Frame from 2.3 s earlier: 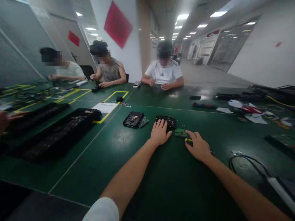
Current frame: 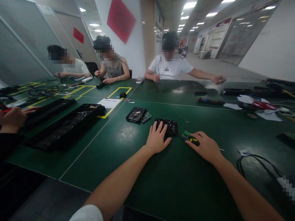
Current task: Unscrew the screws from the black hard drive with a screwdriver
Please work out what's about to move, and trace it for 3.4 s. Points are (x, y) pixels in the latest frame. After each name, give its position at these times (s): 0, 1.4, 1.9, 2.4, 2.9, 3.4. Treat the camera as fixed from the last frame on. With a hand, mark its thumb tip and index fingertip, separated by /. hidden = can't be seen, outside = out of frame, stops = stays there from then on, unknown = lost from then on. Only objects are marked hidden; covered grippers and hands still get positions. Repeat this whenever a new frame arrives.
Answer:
green circuit board: (187, 136) (195, 134) (195, 135) (195, 136) (192, 136) (191, 134)
yellow and black screwdriver: (198, 142) (206, 139) (205, 139) (207, 140) (207, 144) (211, 146)
right hand: (187, 140)/(191, 135) (200, 132)/(200, 129) (199, 132)/(200, 129) (201, 133)/(200, 130) (196, 135)/(196, 134) (197, 134)/(200, 134)

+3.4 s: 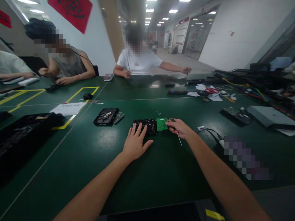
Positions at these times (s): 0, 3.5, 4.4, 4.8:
left hand: (152, 141)/(147, 126) (146, 126)/(148, 121) (157, 141)/(157, 129) (156, 141)/(156, 129)
right hand: (165, 124)/(168, 123) (161, 126)/(161, 121) stops

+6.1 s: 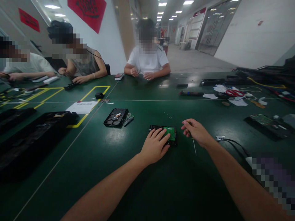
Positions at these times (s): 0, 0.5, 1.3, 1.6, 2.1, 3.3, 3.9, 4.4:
yellow and black screwdriver: (192, 135) (178, 119) hidden hidden (180, 119) hidden hidden hidden
right hand: (182, 122)/(181, 123) (170, 117)/(172, 116) (166, 115)/(166, 111) (166, 113)/(165, 113) (171, 115)/(170, 115) stops

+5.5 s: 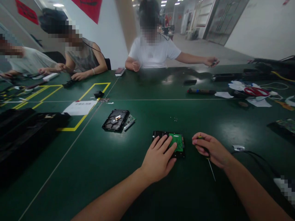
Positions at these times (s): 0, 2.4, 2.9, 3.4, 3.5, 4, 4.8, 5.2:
black hard drive: (168, 144) (168, 144) (168, 144) (168, 144) (168, 144) (167, 144) (151, 131) (155, 134)
green circuit board: (176, 142) (176, 142) (176, 142) (176, 142) (176, 142) (176, 143) (199, 134) (197, 135)
yellow and black screwdriver: (206, 155) (207, 159) (208, 160) (203, 154) (204, 154) (196, 155) (211, 156) (210, 158)
right hand: (192, 140)/(193, 140) (192, 141)/(193, 140) (194, 141)/(195, 141) (189, 140)/(187, 136) (187, 139)/(186, 135) (179, 145)/(182, 137) (202, 136)/(205, 137) (200, 137)/(203, 138)

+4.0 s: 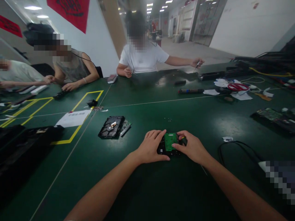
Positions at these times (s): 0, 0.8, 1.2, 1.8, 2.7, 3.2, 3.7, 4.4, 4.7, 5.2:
black hard drive: (164, 144) (147, 133) (151, 135) (152, 138) (161, 146) (162, 149) (164, 147) (160, 148) stops
green circuit board: (171, 141) (191, 131) (189, 132) (189, 132) (188, 132) (179, 141) (170, 145) (167, 146) stops
yellow and black screwdriver: (190, 150) (204, 149) (202, 151) (203, 152) (202, 150) (197, 155) (190, 157) stops
left hand: (170, 160)/(167, 130) (136, 124)/(156, 126) (139, 126)/(159, 128) (138, 127)/(160, 130) (167, 159)/(162, 130) (167, 166)/(164, 132) (169, 162)/(166, 137) (156, 145)/(162, 139) (158, 153)/(163, 150) (174, 160)/(174, 147)
right hand: (175, 143)/(177, 135) (193, 132)/(197, 133) (192, 133)/(195, 133) (192, 133)/(194, 133) (193, 133)/(194, 131) (183, 140)/(181, 131) (175, 144)/(174, 133) (173, 143)/(172, 132) stops

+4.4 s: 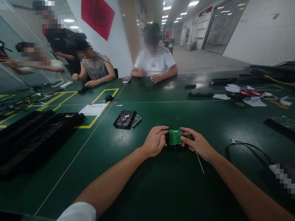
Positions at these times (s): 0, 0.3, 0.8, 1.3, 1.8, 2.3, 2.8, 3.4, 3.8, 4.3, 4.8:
left hand: (165, 136)/(171, 132) (167, 142)/(171, 141) (181, 151)/(182, 140) (180, 152)/(182, 140) (187, 153)/(185, 141) (187, 154)/(187, 139) (186, 152)/(188, 141) (185, 151)/(184, 137) (183, 150)/(182, 140) (184, 149)/(180, 138) (186, 149)/(181, 143)
right hand: (181, 136)/(180, 128) (182, 136)/(181, 128) (180, 136)/(181, 129) (180, 137)/(181, 130) (197, 132)/(193, 131) (191, 133)/(189, 133) (192, 132)/(190, 134) (188, 132)/(188, 133) (190, 133)/(189, 134) stops

